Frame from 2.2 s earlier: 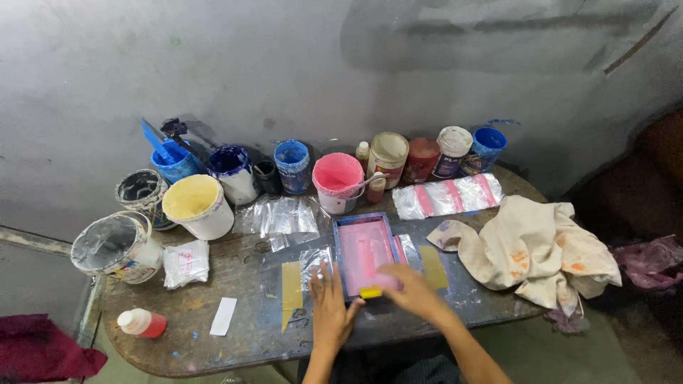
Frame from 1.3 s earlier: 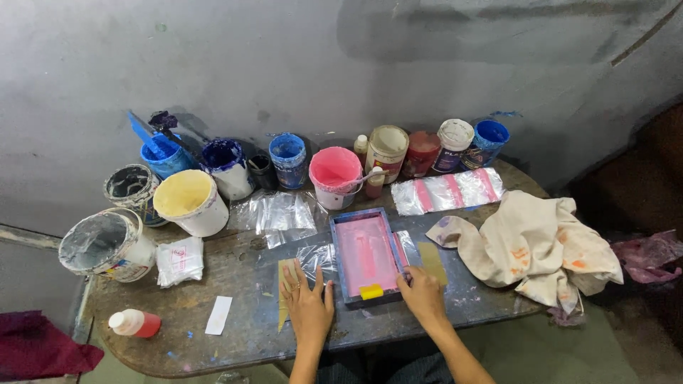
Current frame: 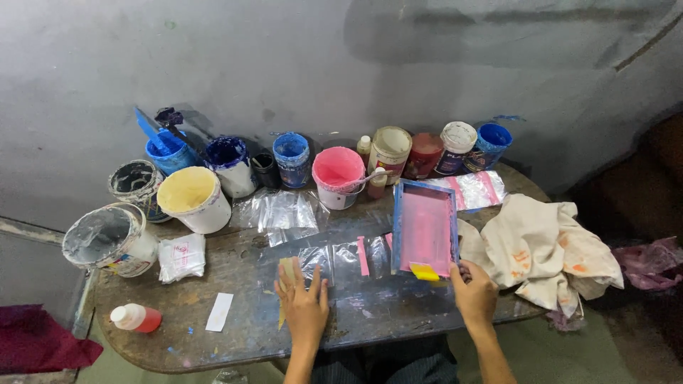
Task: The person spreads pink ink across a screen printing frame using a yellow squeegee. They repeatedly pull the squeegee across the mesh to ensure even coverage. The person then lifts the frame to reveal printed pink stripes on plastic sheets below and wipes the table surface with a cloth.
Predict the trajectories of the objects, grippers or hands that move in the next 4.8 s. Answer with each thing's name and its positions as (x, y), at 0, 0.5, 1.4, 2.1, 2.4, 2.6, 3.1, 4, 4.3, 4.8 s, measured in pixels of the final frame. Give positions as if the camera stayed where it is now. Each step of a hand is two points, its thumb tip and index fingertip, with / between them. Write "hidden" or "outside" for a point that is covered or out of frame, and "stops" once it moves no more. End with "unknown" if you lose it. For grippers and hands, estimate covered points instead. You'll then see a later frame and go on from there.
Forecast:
blue screen printing frame with pink mesh: (425, 229) (391, 242) (329, 263) stops
yellow squeegee: (424, 272) (394, 285) (327, 305) (327, 305) (327, 305) (327, 305) (327, 305) (323, 295) (323, 292) (326, 281)
left hand: (324, 283)/(319, 265) (306, 282)/(296, 261) (307, 286)/(297, 277) (306, 288)/(295, 278) (302, 287)/(293, 278) (301, 287)/(292, 277) (298, 285)/(292, 274) (302, 291)/(282, 263) (343, 316)/(290, 262) (342, 313)/(289, 263)
right hand: (453, 267)/(457, 264) (423, 275)/(427, 269) (360, 287)/(364, 288) (411, 258)/(418, 248) (412, 259)/(421, 248) (415, 258)/(422, 248) (414, 259)/(424, 251) (329, 297)/(322, 289) (327, 293)/(322, 289) (332, 283)/(328, 277)

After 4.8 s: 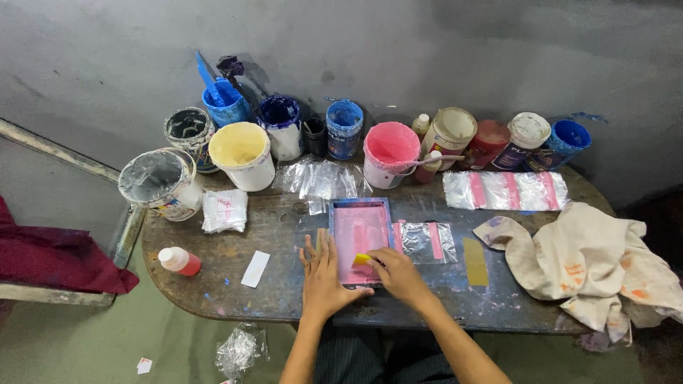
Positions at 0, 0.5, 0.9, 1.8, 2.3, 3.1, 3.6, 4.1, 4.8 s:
yellow squeegee: (363, 259) (366, 258) (365, 254) (358, 264) (346, 241) (357, 219) (347, 217) (355, 273) (366, 222)
right hand: (369, 262)/(364, 255) (374, 263)/(370, 254) (375, 259)/(370, 252) (363, 264)/(363, 265) (352, 247)/(353, 248) (359, 221)/(357, 217) (356, 221)/(346, 217) (359, 282)/(358, 274) (369, 230)/(367, 224)

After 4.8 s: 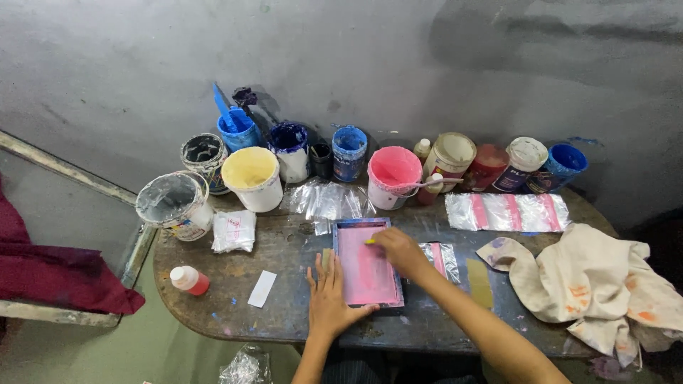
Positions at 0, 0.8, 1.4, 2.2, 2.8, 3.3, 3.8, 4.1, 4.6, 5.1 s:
yellow squeegee: (370, 242) (371, 294) (361, 286) (359, 248) (365, 258) (362, 278) (360, 231) (359, 232) (363, 274) (359, 242)
right hand: (374, 250)/(371, 244) (378, 297)/(370, 295) (364, 288)/(363, 289) (365, 251)/(358, 246) (369, 261)/(366, 263) (371, 283)/(371, 283) (366, 234)/(363, 231) (367, 237)/(357, 235) (370, 278)/(365, 277) (359, 246)/(354, 247)

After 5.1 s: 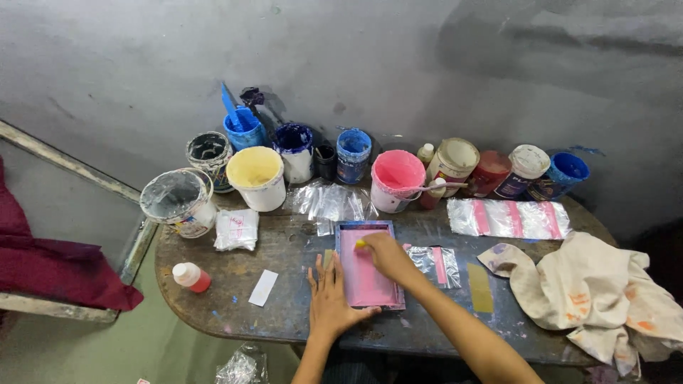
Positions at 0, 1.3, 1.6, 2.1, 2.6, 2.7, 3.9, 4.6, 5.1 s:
yellow squeegee: (361, 244) (367, 299) (379, 296) (394, 288) (370, 235) (373, 239) (368, 236) (362, 278) (366, 238)
right hand: (361, 248)/(356, 249) (380, 291)/(366, 299) (384, 293)/(374, 295) (398, 287)/(390, 287) (382, 240)/(371, 236) (378, 247)/(372, 243) (369, 238)/(361, 240) (371, 287)/(363, 278) (368, 242)/(361, 243)

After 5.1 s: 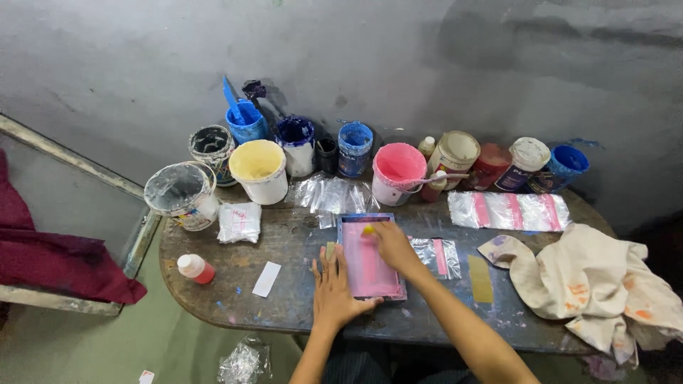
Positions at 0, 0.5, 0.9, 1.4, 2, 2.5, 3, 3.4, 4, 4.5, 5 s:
yellow squeegee: (368, 230) (365, 245) (356, 228) (364, 237) (363, 269) (361, 232) (368, 279) (363, 226) (365, 278) (372, 225) (376, 267)
right hand: (371, 234)/(364, 235) (378, 252)/(363, 248) (378, 240)/(354, 234) (370, 238)/(365, 239) (376, 278)/(366, 267) (374, 237)/(361, 228) (365, 286)/(368, 283) (369, 227)/(363, 222) (376, 284)/(367, 277) (387, 234)/(369, 229) (387, 274)/(377, 267)

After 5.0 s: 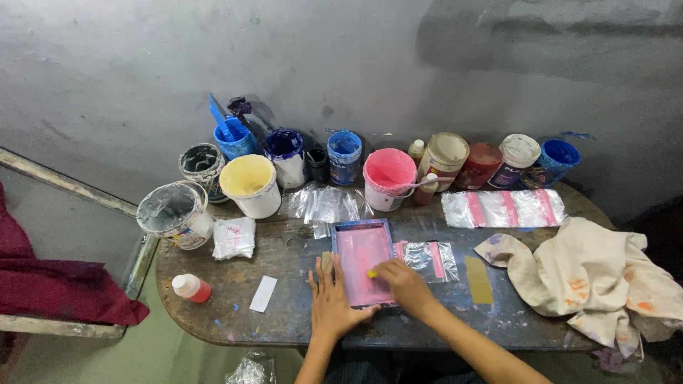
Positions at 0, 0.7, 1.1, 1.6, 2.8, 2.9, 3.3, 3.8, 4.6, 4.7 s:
yellow squeegee: (372, 273) (348, 231) (349, 276) (359, 240) (368, 295) (367, 297) (370, 304) stops
left hand: (380, 309)/(334, 257) (379, 309)/(332, 257) (378, 308)/(331, 259) (379, 309)/(331, 258) (380, 314)/(333, 258) (368, 315)/(342, 259) (329, 285)/(321, 262) (328, 280)/(327, 287) (347, 281)/(331, 283) (349, 283)/(331, 281)
right hand: (383, 280)/(373, 273) (364, 239)/(347, 231) (360, 283)/(353, 276) (364, 248)/(354, 246) (374, 306)/(370, 296) (380, 302)/(370, 297) (371, 317)/(369, 301) (468, 263)/(466, 268) (460, 263)/(466, 259) (458, 264)/(465, 260)

